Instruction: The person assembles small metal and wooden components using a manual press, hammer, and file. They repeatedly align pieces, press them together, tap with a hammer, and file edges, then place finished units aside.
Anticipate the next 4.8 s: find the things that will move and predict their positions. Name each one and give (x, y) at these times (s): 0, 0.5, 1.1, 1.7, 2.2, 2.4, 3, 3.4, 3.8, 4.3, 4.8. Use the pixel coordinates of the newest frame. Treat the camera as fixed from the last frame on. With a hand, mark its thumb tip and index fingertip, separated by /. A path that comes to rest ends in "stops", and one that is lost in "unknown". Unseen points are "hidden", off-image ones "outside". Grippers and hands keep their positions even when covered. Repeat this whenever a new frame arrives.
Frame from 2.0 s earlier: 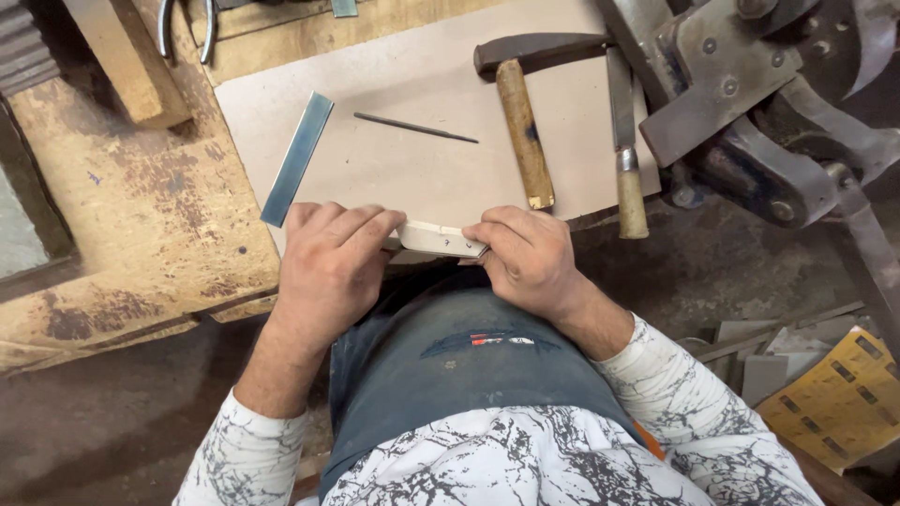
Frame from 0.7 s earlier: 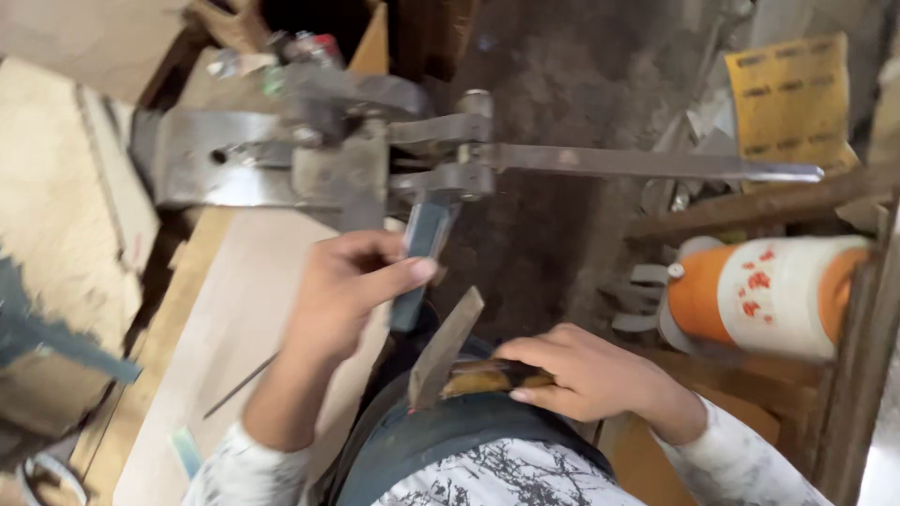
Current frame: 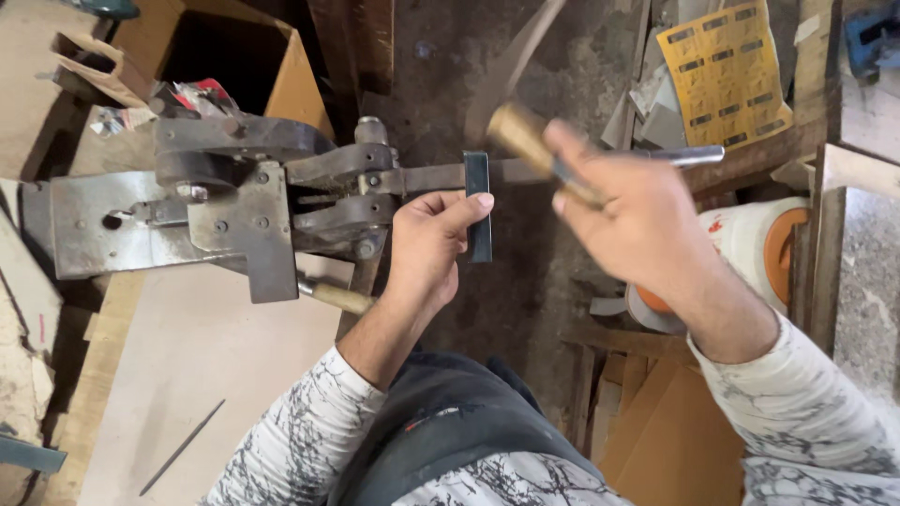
wooden-handled hammer: (537, 146) (531, 143) (519, 170) (517, 171) (435, 276) (313, 426) (176, 467) (165, 467) stops
bent blue steel strip: (478, 207) (474, 207) (473, 207) (472, 210) (309, 324) (217, 482) outside outside outside outside outside
small pale wooden block: hidden hidden hidden hidden (283, 309) (205, 491) outside outside outside outside outside
left hand: (485, 197)/(473, 208) (483, 199)/(471, 205) (479, 194)/(469, 201) (477, 200)/(464, 205) (317, 337)/(311, 322) (235, 505)/(208, 495) outside outside outside outside outside
right hand: (561, 197)/(560, 121) (569, 206)/(560, 133) (557, 233)/(542, 169) (553, 224)/(542, 154) (477, 304)/(469, 242) (376, 419)/(334, 382) (265, 468)/(213, 467) outside outside outside outside

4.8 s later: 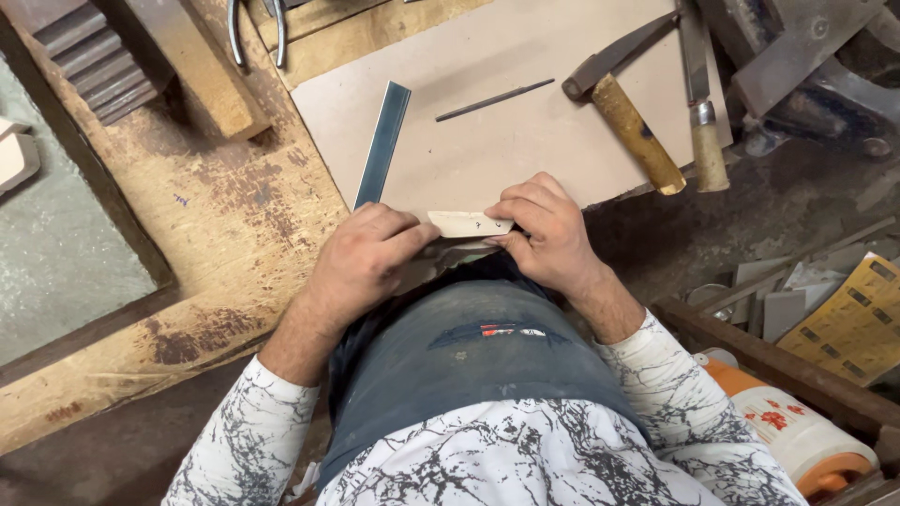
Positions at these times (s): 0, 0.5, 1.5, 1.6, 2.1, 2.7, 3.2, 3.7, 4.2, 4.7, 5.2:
bent blue steel strip: (458, 239) (459, 243) (603, 49) outside outside outside outside outside outside outside (455, 191)
small pale wooden block: (468, 224) (468, 228) (433, 219) (433, 219) (433, 219) (433, 219) hidden hidden hidden hidden hidden
long steel press lever: outside outside outside (890, 338) (899, 317) (897, 354) outside outside outside outside outside
left hand: (429, 258)/(434, 230) (430, 270)/(437, 241) (562, 66)/(579, 53) outside outside outside outside outside outside outside (387, 189)/(415, 182)
right hand: (492, 236)/(493, 210) (493, 238)/(493, 215) (831, 250)/outside (837, 269)/(899, 263) (881, 297)/outside (851, 313)/(872, 334) (874, 300)/(874, 304) (864, 317)/(867, 310) (853, 314)/(850, 309) (828, 284)/(856, 296) (614, 179)/(635, 161)

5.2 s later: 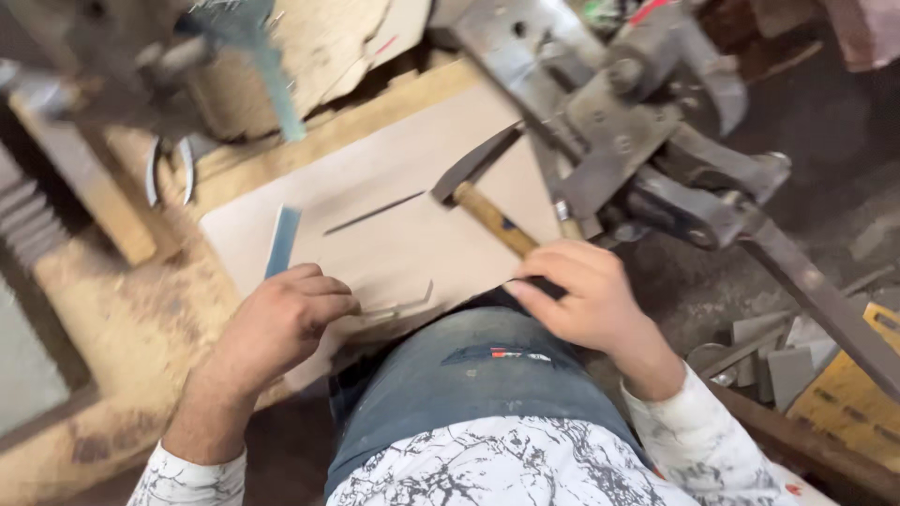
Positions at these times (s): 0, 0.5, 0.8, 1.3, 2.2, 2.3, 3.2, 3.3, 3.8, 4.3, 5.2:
bent blue steel strip: (391, 306) (373, 331) (377, 318) (408, 281) (450, 175) (471, 139) (542, 43) (547, 38) (550, 45) (551, 51) (541, 46)
small pale wooden block: hidden (364, 322) (381, 315) (423, 295) (425, 240) stops
long steel press lever: (830, 306) (830, 306) (830, 306) (830, 306) (830, 306) (830, 306) (841, 341) (842, 336) (844, 337) (851, 341) (834, 354)
left hand: (333, 314)/(354, 306) (335, 347)/(333, 332) (369, 347)/(358, 324) (423, 307)/(425, 282) (447, 197)/(445, 174) (460, 166)/(462, 140) (514, 56)/(534, 46) (509, 56)/(534, 44) (513, 44)/(534, 44) (510, 49)/(533, 49) (519, 64)/(532, 56)
right hand: (512, 284)/(524, 269) (406, 335)/(374, 301) (410, 330)/(394, 300) (422, 331)/(437, 294) (542, 247)/(563, 219) (651, 232)/(685, 218) (741, 320)/(781, 341) (745, 324)/(780, 348) (754, 321)/(770, 339) (749, 318)/(780, 331) (720, 317)/(758, 323)

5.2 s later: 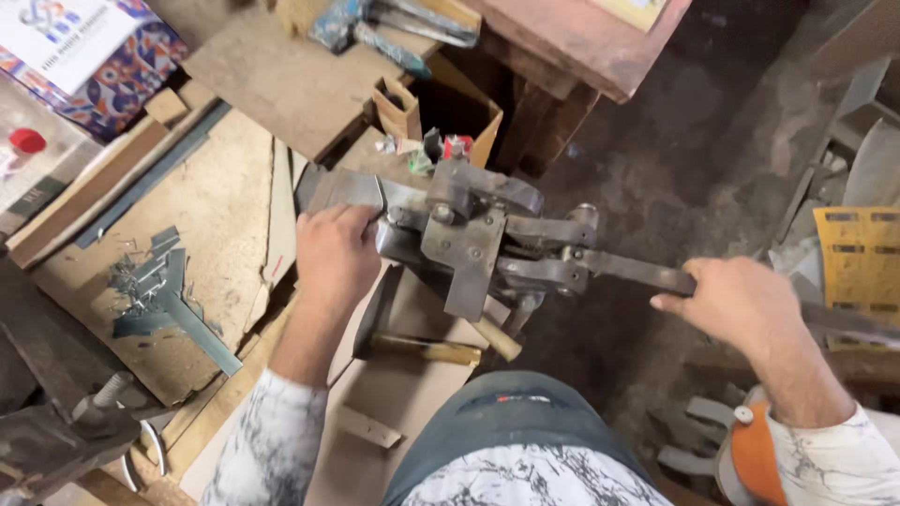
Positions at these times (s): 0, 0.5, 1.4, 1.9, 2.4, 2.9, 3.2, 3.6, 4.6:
bent blue steel strip: (381, 205) (347, 380) (364, 430) (373, 422) (387, 431) (387, 287) (387, 194) (383, 199) (393, 191)
small pale wooden block: (366, 426) (366, 426) (367, 442) (379, 438) (377, 433) (379, 424) stops
long steel press lever: (745, 297) (598, 258) (598, 258) (598, 258) (598, 258) (598, 258) (766, 294) (782, 292) (782, 290)
left hand: (374, 226)/(380, 214) (357, 393)/(350, 381) (379, 432)/(354, 404) (382, 435)/(361, 408) (365, 456)/(377, 433) (374, 353)/(374, 347) (379, 220)/(378, 214) (381, 220)/(375, 209) (376, 215)/(378, 205)
right hand: (657, 304)/(693, 288) (452, 379)/(447, 351) (396, 455)/(381, 417) (414, 440)/(392, 417) (407, 398)/(386, 408) (611, 281)/(631, 242) (675, 282)/(701, 270) (707, 299)/(726, 287) (713, 295)/(732, 288)

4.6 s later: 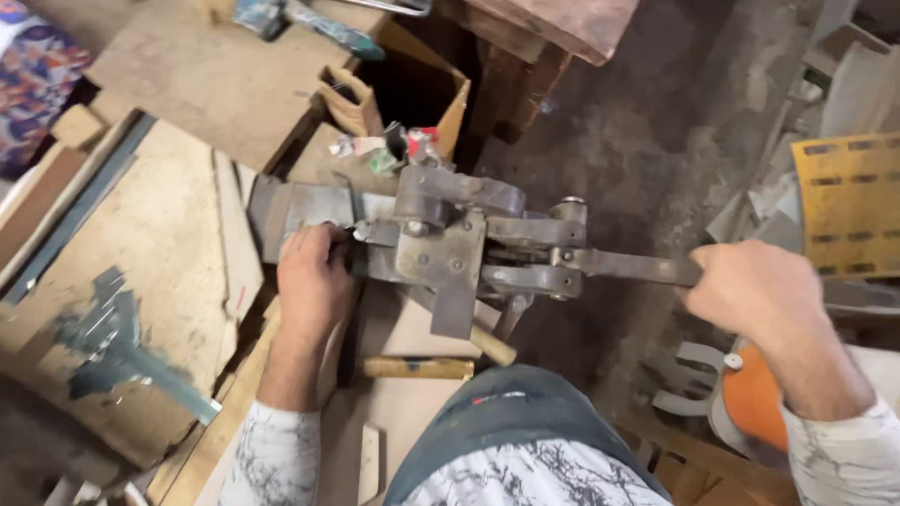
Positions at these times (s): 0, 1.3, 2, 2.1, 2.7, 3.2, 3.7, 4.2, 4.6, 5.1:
bent blue steel strip: (353, 215) (377, 467) (366, 459) (368, 460) (350, 436) (323, 303) (324, 221) (338, 218) (336, 224) (305, 347)
small pale wooden block: (370, 464) (362, 490) (370, 485) (371, 485) (369, 443) (339, 448) stops
long steel press lever: (745, 278) (540, 375) (540, 375) (540, 375) (540, 375) (540, 375) (725, 273) (732, 274) (734, 285) (542, 392)
left hand: (339, 242)/(339, 231) (387, 484)/(358, 465) (384, 465)/(364, 439) (386, 464)/(364, 438) (368, 444)/(352, 432) (327, 321)/(318, 307) (325, 246)/(319, 238) (323, 241)/(327, 234) (326, 241)/(331, 231) (310, 364)/(303, 357)
right hand: (684, 282)/(702, 272) (399, 459)/(382, 446) (403, 492)/(397, 459) (407, 492)/(402, 460) (400, 432)/(388, 408) (564, 286)/(581, 251) (648, 278)/(676, 266) (657, 282)/(682, 272) (649, 284)/(680, 272) (529, 304)/(548, 279)

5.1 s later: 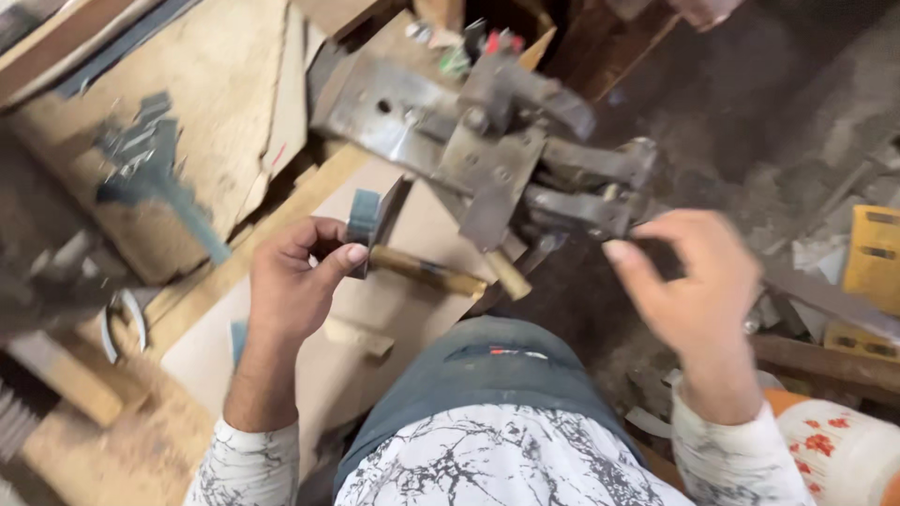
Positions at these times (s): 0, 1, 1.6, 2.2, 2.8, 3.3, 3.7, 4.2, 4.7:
wooden-handled hammer: (413, 267) (413, 267) (413, 267) (413, 267) (413, 267) (427, 278) (512, 333) (809, 314) (837, 240)
bent blue steel strip: (361, 232) (356, 348) (360, 362) (364, 373) (368, 366) (381, 323) (450, 255) (692, 242) (694, 248)
small pale wooden block: (357, 336) (367, 357) (372, 372) (381, 392) (383, 379) (395, 331) (474, 264) hidden hidden
left hand: (362, 250)/(356, 242) (375, 355)/(343, 328) (382, 369)/(356, 339) (369, 369)/(371, 365) (391, 380)/(397, 356) (387, 341)/(390, 331) (455, 284)/(457, 271) (701, 252)/(689, 254) (706, 248)/(692, 251)
right hand: (604, 257)/(633, 236) (384, 387)/(376, 344) (392, 393)/(380, 357) (398, 415)/(389, 381) (398, 412)/(398, 345) (454, 299)/(448, 272) (531, 361)/(516, 322) (766, 357)/(808, 325) (798, 299)/(830, 233)

